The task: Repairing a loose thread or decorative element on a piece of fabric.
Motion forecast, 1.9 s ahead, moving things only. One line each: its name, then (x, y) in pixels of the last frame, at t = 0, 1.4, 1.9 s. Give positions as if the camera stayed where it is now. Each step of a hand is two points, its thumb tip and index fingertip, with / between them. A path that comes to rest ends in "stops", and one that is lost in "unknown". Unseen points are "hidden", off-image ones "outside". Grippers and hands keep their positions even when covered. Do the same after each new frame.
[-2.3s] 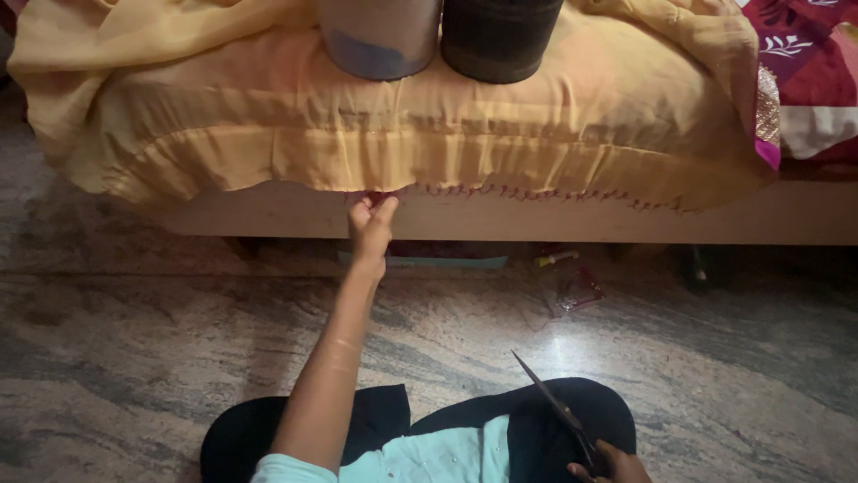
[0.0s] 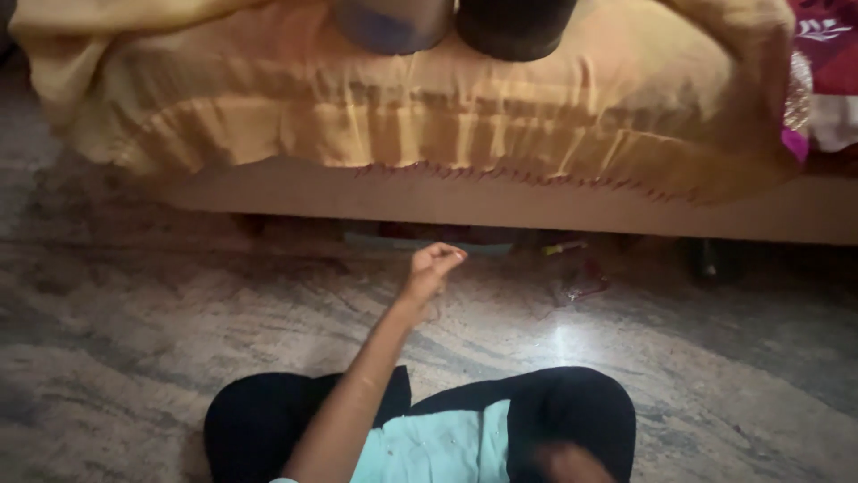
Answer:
needle with red thread: (463, 255) (502, 375) (521, 372)
left hand: (460, 255)/(462, 256) (486, 373)/(488, 372) (448, 374)/(449, 376)
right hand: (525, 466)/(538, 422) (545, 347)/(539, 345) (615, 326)/(608, 317)

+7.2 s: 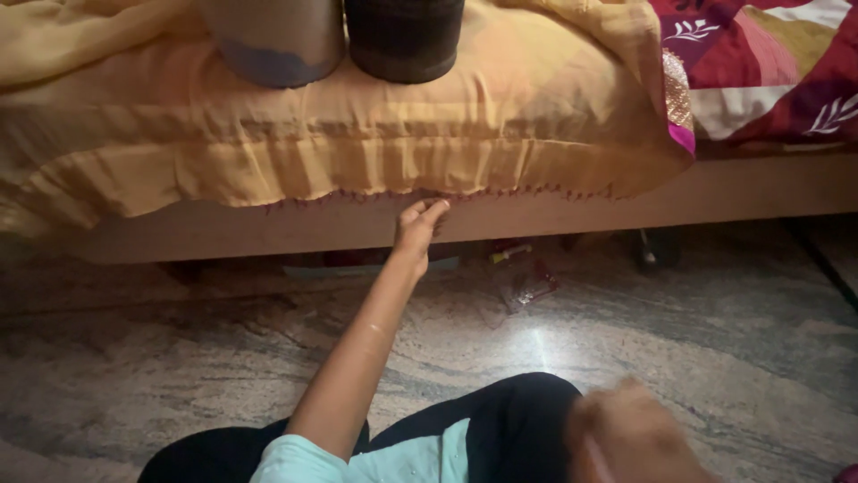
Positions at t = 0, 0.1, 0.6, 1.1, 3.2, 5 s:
plastic tub with pink lid: (275, 36) (275, 36) (275, 36) (275, 36) outside hidden
yellow saree fabric: (342, 131) (345, 132) (349, 119) (349, 119) (349, 119) (400, 81)
left hand: (446, 202)/(447, 204) (450, 204)/(452, 205) (440, 223)/(439, 220) (325, 166)/(330, 164) (327, 71)/outside (177, 31)/(157, 11)
right hand: (565, 462)/(563, 458) (548, 406)/(547, 401) (567, 440)/(564, 428) (612, 230)/(633, 218) unknown

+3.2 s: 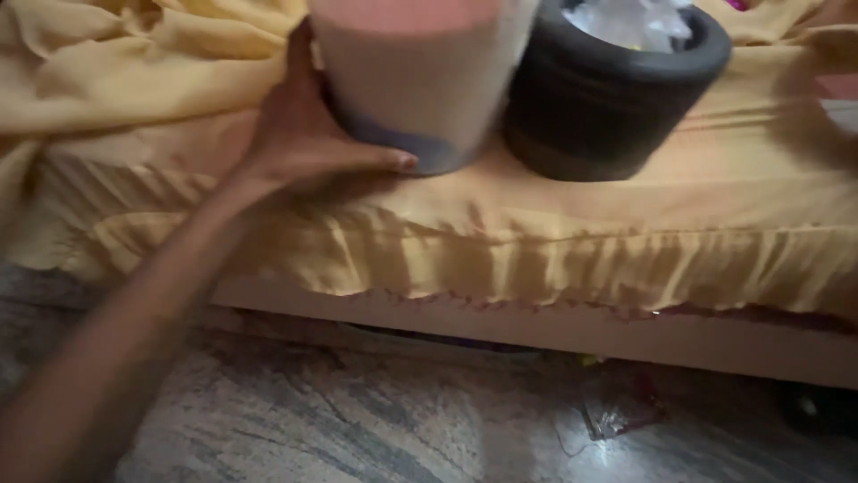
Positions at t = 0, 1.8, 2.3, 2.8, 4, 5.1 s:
plastic tub with pink lid: (413, 70) hidden hidden (246, 50) hidden (257, 70)
black stone mortar: (606, 87) (606, 87) (606, 87) (606, 87) (606, 87) (839, 140)
yellow saree fabric: (442, 221) (489, 169) (470, 200) (488, 219) (508, 213) (490, 216)
left hand: (402, 165)/(316, 11) (259, 95)/(246, 68) (233, 64)/(222, 64) (215, 51)/(207, 46) (156, 130)/(157, 128) (147, 146)/(143, 151)

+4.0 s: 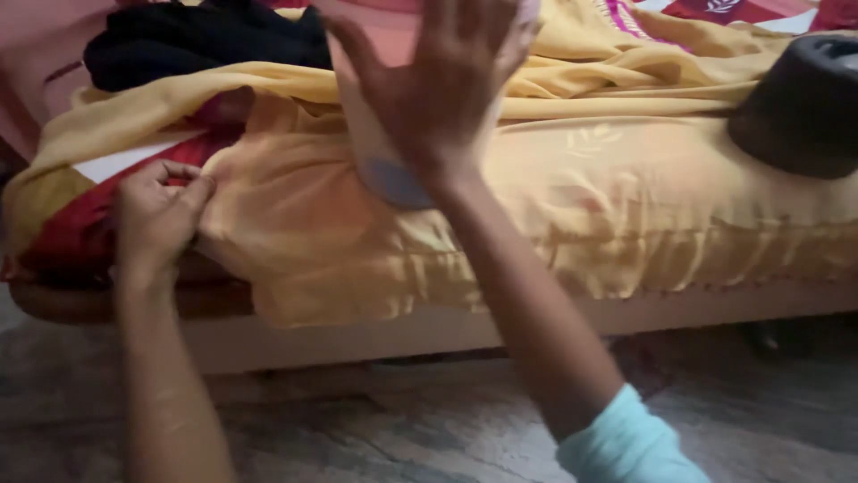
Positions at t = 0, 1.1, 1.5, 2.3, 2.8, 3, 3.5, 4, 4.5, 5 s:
black stone mortar: (804, 105) (838, 117) (617, 140) (569, 134) (592, 125) stops
yellow saree fabric: (550, 215) (529, 220) (529, 256) (505, 233) (532, 237) (543, 235) (548, 232) (537, 223) (552, 252) (552, 252)
left hand: (210, 181)/(208, 179) (194, 200)/(186, 206) (186, 199)/(157, 212) (187, 183)/(170, 189) (207, 243)/(178, 255) (211, 263)/(200, 277) (190, 252)/(184, 263) (159, 259)/(155, 270) (164, 331)/(140, 329) outside

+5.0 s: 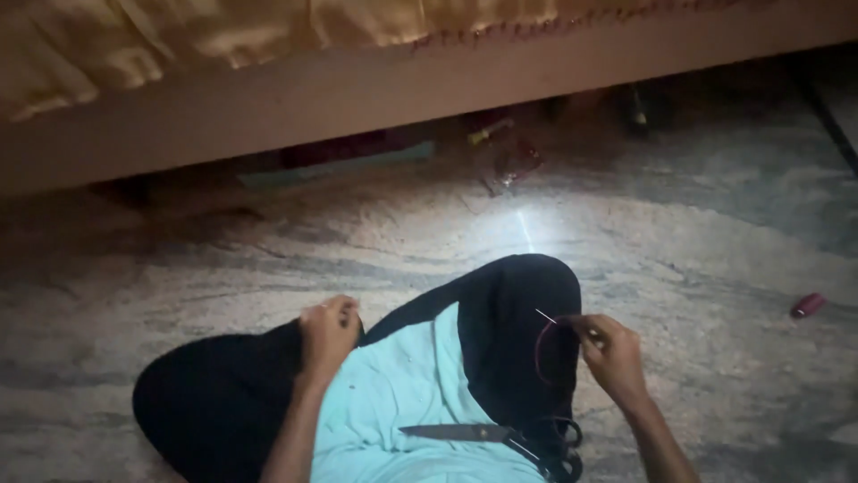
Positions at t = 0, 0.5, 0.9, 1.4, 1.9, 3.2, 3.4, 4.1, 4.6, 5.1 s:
needle with red thread: (548, 322) (555, 304) (567, 239) (560, 203) (566, 253) (438, 299) (439, 301) (416, 321) (410, 297) (407, 284)
left hand: (354, 309)/(353, 305) (421, 332)/(402, 301) (426, 324)/(391, 292) (432, 334)/(395, 298) (431, 351)/(395, 309) (383, 349)/(383, 329) (373, 343)/(377, 335) (408, 329)/(404, 313) (396, 298)/(402, 294) (389, 284)/(400, 279)
right hand: (578, 327)/(571, 315) (556, 316)/(557, 320) (570, 228)/(566, 222) (554, 172)/(553, 167) (547, 168)/(551, 170) (420, 310)/(421, 307) (426, 312)/(427, 308) (419, 320)/(419, 319) (414, 302)/(411, 302) (414, 289)/(413, 287)

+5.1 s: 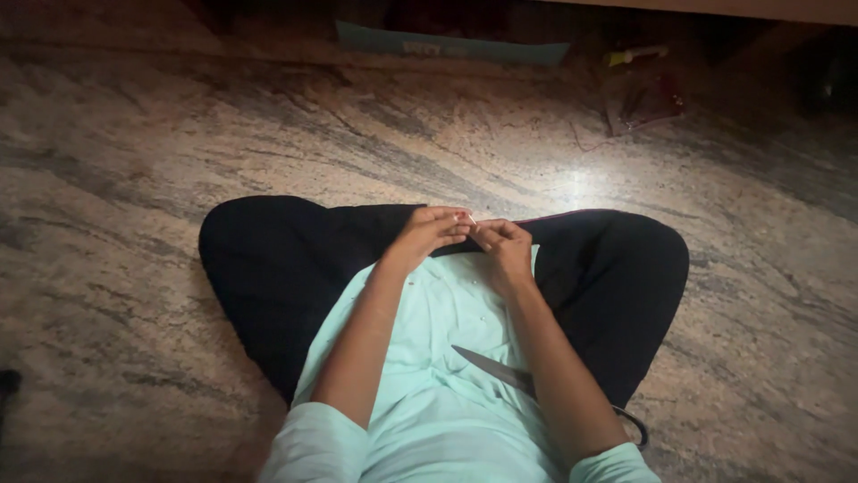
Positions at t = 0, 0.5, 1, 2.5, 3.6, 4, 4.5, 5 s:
needle with red thread: (472, 223) (470, 218) (471, 213) (627, 30) outside outside outside (599, 74)
left hand: (456, 217)/(467, 215) (457, 210)/(467, 210) (465, 215)/(464, 212) outside outside outside outside (710, 250)/(657, 118)
right hand: (480, 229)/(479, 227) (476, 224)/(473, 221) (474, 217)/(472, 209) (648, 17)/(657, 1) outside outside outside (585, 27)/(580, 16)

